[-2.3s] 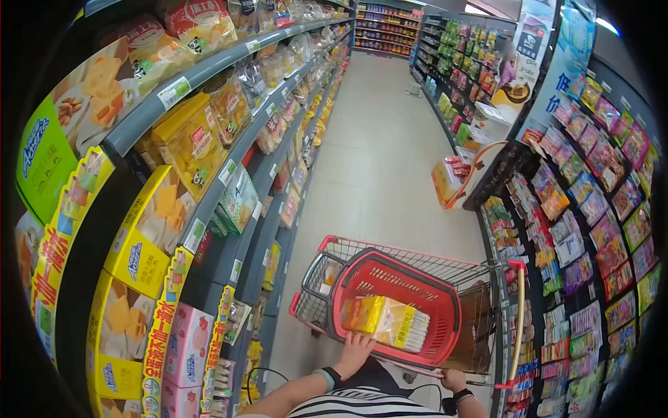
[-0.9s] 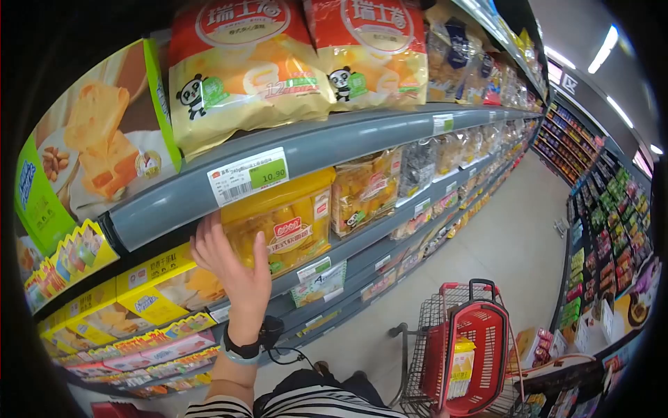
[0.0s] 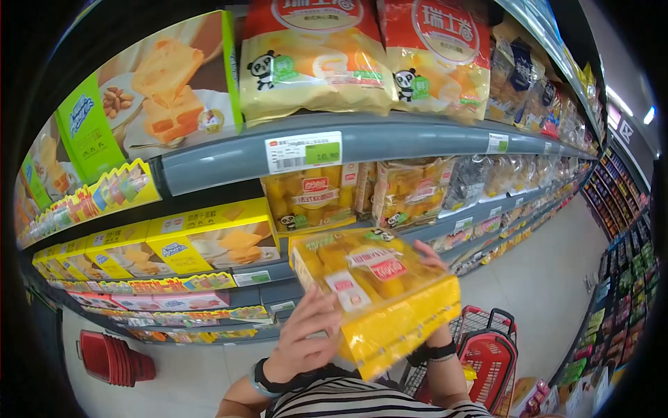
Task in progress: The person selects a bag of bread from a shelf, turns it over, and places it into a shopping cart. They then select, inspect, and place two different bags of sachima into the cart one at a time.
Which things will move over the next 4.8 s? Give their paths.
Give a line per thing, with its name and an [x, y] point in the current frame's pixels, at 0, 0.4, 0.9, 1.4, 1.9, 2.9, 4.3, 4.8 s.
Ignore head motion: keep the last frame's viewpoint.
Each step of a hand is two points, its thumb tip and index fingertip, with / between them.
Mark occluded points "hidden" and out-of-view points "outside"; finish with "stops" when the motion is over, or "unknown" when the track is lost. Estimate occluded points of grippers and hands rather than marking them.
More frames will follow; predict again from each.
yellow bag of soft bread: [374, 293] [436, 300] [475, 314] [477, 312] [465, 311] [472, 323] [455, 304] [452, 306]
left hand: [342, 340]/[332, 334] [407, 326]/[403, 300] [455, 331]/[456, 317] [452, 347]/[450, 327] [446, 356]/[443, 334] [459, 363]/[456, 341] [435, 331]/[433, 314] [432, 337]/[429, 322]
right hand: [420, 279]/[423, 260] [482, 313]/[482, 303] [508, 343]/[512, 332] [516, 342]/[518, 327] [510, 339]/[509, 322] [515, 344]/[513, 330] [501, 328]/[499, 310] [501, 331]/[500, 311]

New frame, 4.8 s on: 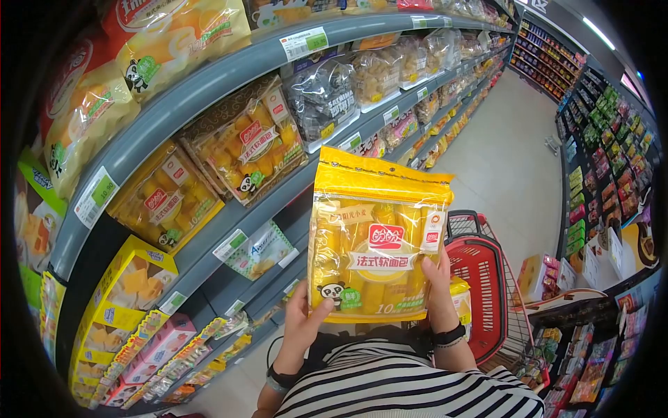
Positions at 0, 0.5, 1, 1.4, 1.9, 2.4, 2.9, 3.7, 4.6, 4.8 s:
yellow bag of soft bread: [378, 238] [333, 234] [333, 247] [363, 239] [481, 295] hidden hidden hidden hidden hidden
yellow bag of soft bread: [164, 201] [164, 201] [164, 201] [164, 201] [164, 201] [164, 201] [164, 201] [168, 210] [191, 211] [247, 212]
left hand: [331, 299]/[326, 280] [364, 312]/[346, 259] [289, 308]/[308, 267] [297, 285]/[323, 265] [447, 286]/[451, 274] [349, 239]/[347, 222] [138, 228]/[118, 216] [127, 215]/[120, 204] [111, 260]/[117, 249] [111, 257]/[112, 246]
right hand: [425, 260]/[422, 230] [373, 329]/[376, 268] [408, 277]/[420, 241] [418, 276]/[419, 246] [481, 317]/[484, 313] [399, 245]/[400, 228] [205, 214]/[201, 181] [173, 184]/[167, 150] [200, 227]/[203, 175] [253, 229]/[289, 172]

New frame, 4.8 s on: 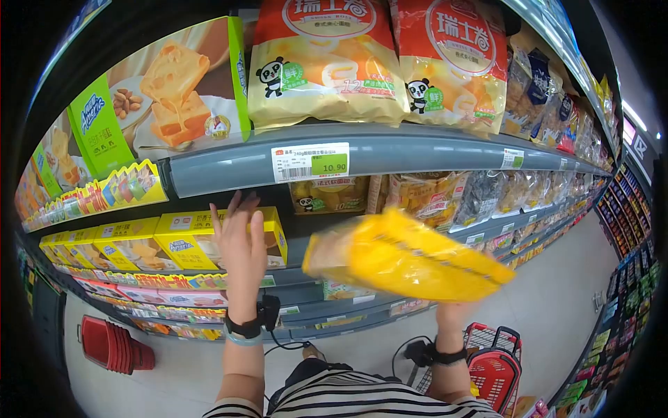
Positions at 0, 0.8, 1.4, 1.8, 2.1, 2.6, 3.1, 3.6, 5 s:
yellow bag of soft bread: [407, 258] [474, 321] [521, 322] [512, 330] [513, 334] [516, 336] [518, 340] [519, 343] [478, 406]
left hand: [259, 215]/[257, 201] [439, 349]/[438, 310] [480, 376]/[500, 349] [478, 349]/[476, 306] [478, 364]/[478, 316] [480, 375]/[483, 324] unknown
right hand: [437, 283]/[482, 258] [501, 349]/[509, 327] [505, 362]/[518, 337] [517, 372]/[515, 344] [514, 377]/[512, 346] [515, 379]/[514, 349] unknown

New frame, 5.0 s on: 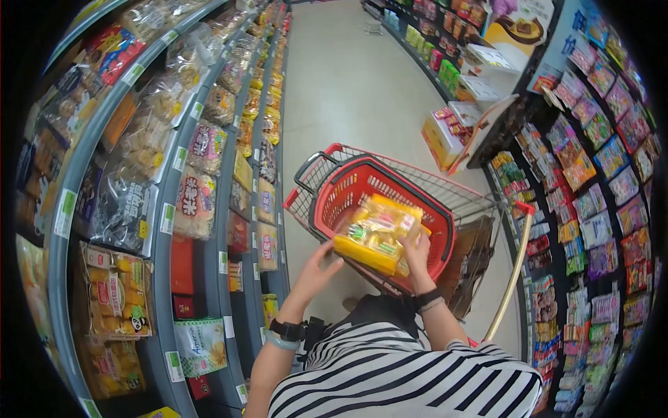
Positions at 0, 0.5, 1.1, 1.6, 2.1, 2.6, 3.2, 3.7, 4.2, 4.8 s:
yellow bag of soft bread: [113, 368] [113, 368] [117, 370] [123, 378] [148, 417] [178, 371] [175, 303] [195, 318] [199, 314] [189, 312]
left hand: [341, 263]/[333, 244] [210, 302]/[194, 288] [115, 377]/[111, 396] [131, 377]/[124, 394] outside [194, 413]/[179, 402] [209, 347]/[192, 322] [223, 384]/[199, 345] [216, 381]/[194, 341] [221, 353]/[194, 325]
right hand: [403, 235]/[415, 226] [254, 251]/[248, 237] [165, 379]/[151, 372] [164, 368]/[149, 357] [173, 369]/[153, 349] [212, 353]/[188, 325] [252, 349]/[225, 343] [243, 297]/[230, 265] [241, 288]/[228, 265] [243, 297]/[226, 253]

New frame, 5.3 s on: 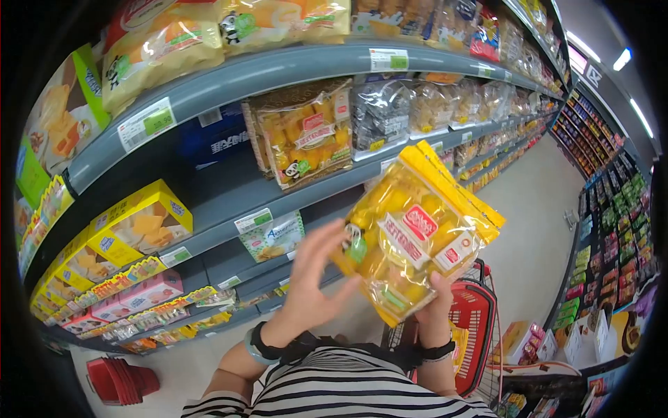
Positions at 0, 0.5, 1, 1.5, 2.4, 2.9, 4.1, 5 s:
yellow bag of soft bread: [415, 232] [288, 227] [228, 179] [206, 164] [194, 174] [204, 155] stops
gold bag of soft bread: [306, 134] [306, 134] [306, 134] [306, 134] [306, 134] [291, 133] [386, 217] [463, 272]
left hand: [354, 282]/[347, 235] [237, 220]/[228, 192] [179, 163]/[164, 143] [156, 161]/[150, 150] [151, 169]/[151, 161] [248, 165]/[238, 139] [336, 210]/[337, 191] [411, 255]/[417, 235]
right hand: [429, 277]/[426, 250] [339, 250]/[344, 213] [250, 193]/[267, 151] [228, 172]/[237, 148] [223, 161]/[223, 141] [278, 173]/[278, 163] [407, 260]/[427, 233] [473, 306]/[479, 282]

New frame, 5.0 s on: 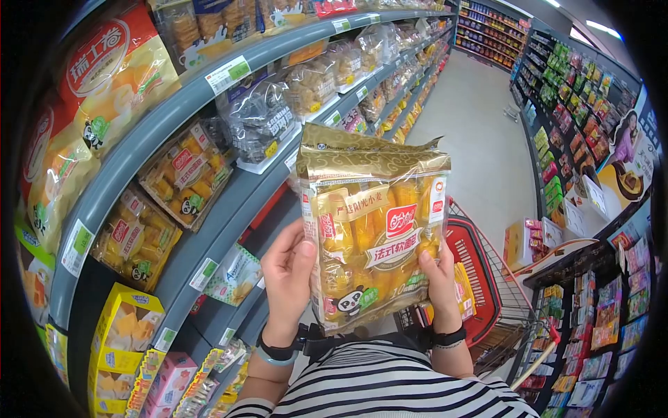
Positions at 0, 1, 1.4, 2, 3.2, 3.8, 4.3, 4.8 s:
gold bag of soft bread: [376, 230] [457, 249] [460, 272] [459, 284] stops
gold bag of soft bread: [186, 173] [186, 173] [186, 173] [186, 173] [230, 211] [293, 224] [289, 233] [313, 236]
left hand: [310, 242]/[314, 218] [429, 285]/[427, 250] [446, 302]/[439, 262] [312, 232]/[292, 216] [196, 239]/[199, 230] [230, 264]/[249, 243] [301, 284]/[290, 240] [299, 294]/[294, 252]
right hand: [420, 252]/[420, 224] [488, 269]/[486, 261] [489, 288]/[487, 277] [445, 273]/[454, 261] [301, 243]/[305, 199] [358, 247]/[358, 221] [357, 294]/[353, 274] [402, 250]/[408, 219]

